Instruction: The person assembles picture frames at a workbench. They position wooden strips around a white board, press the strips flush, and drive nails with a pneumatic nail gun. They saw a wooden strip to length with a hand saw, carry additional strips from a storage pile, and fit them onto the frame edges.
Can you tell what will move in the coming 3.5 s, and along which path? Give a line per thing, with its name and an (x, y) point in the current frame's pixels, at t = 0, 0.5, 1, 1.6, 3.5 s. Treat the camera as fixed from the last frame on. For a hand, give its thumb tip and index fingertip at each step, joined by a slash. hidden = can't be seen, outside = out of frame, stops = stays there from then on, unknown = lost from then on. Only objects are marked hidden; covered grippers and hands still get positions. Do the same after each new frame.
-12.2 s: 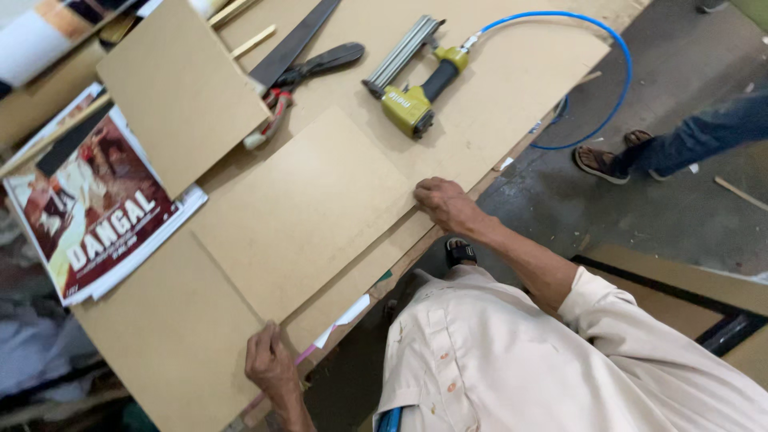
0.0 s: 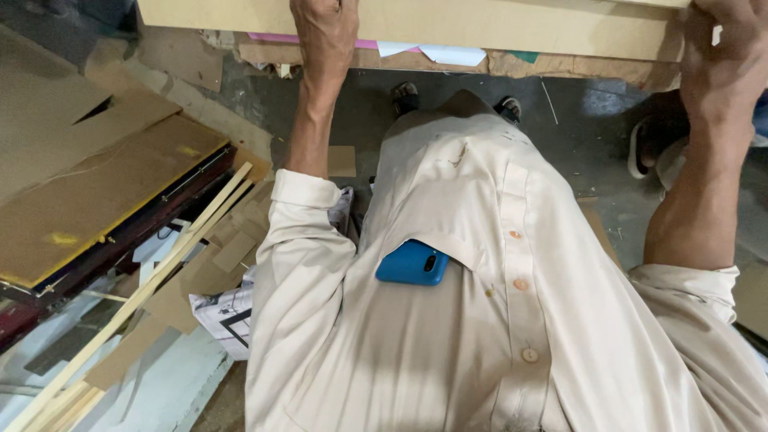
right hand: (707, 27)/(704, 23) (708, 39)/(700, 33) (752, 40)/(751, 40) (661, 59)/(710, 10) outside

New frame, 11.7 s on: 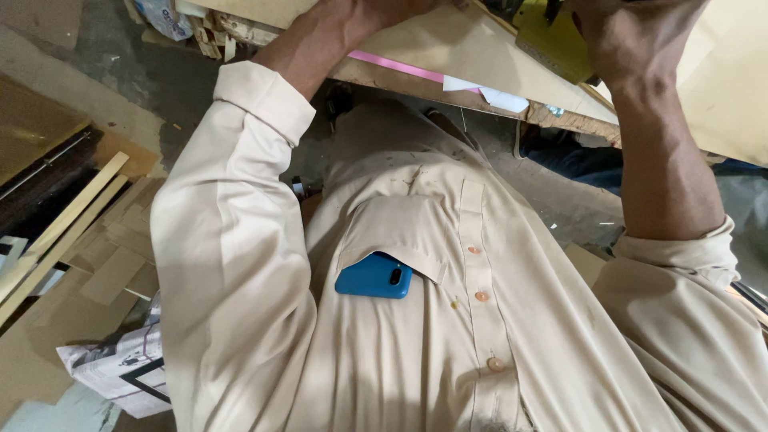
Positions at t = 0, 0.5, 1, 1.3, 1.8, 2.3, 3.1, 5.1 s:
board with one brown and one white face: hidden hidden (563, 39) (536, 6) outside outside outside outside
yellow-green pneumatic nail gun: hidden hidden (718, 109) (707, 124) (764, 81) (760, 92) stops
thin wooden edge strip: hidden hidden (553, 73) hidden hidden hidden outside (703, 11)

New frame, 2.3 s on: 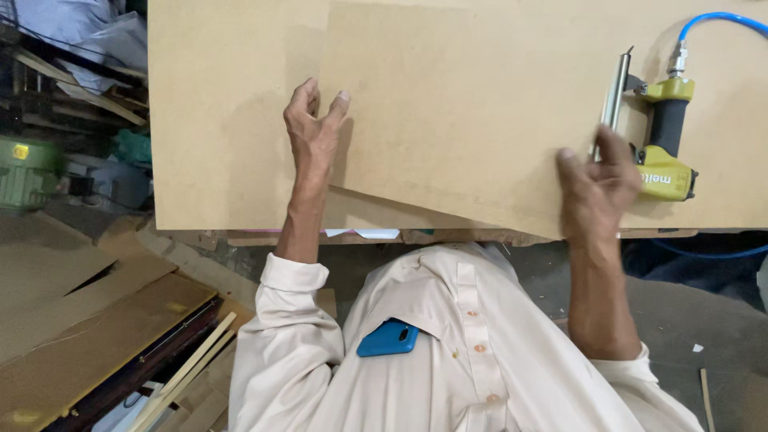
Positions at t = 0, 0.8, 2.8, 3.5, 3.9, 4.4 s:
board with one brown and one white face: (454, 120) (419, 111) (423, 130) stops
short pale wooden strips: hidden hidden hidden (454, 242) (489, 262) (509, 286)
thin wooden edge strip: hidden (490, 108) (487, 136) stops
left hand: (345, 94)/(316, 77) (353, 261)/(346, 257) (397, 280)/(403, 273) (398, 179)/(434, 200) (454, 197)/(474, 231) (495, 225)/(508, 238)
right hand: (567, 149)/(590, 120) (426, 230)/(407, 206) (653, 16)/outside (494, 275)/(481, 259) (522, 303)/(510, 289) (533, 324)/(524, 305)

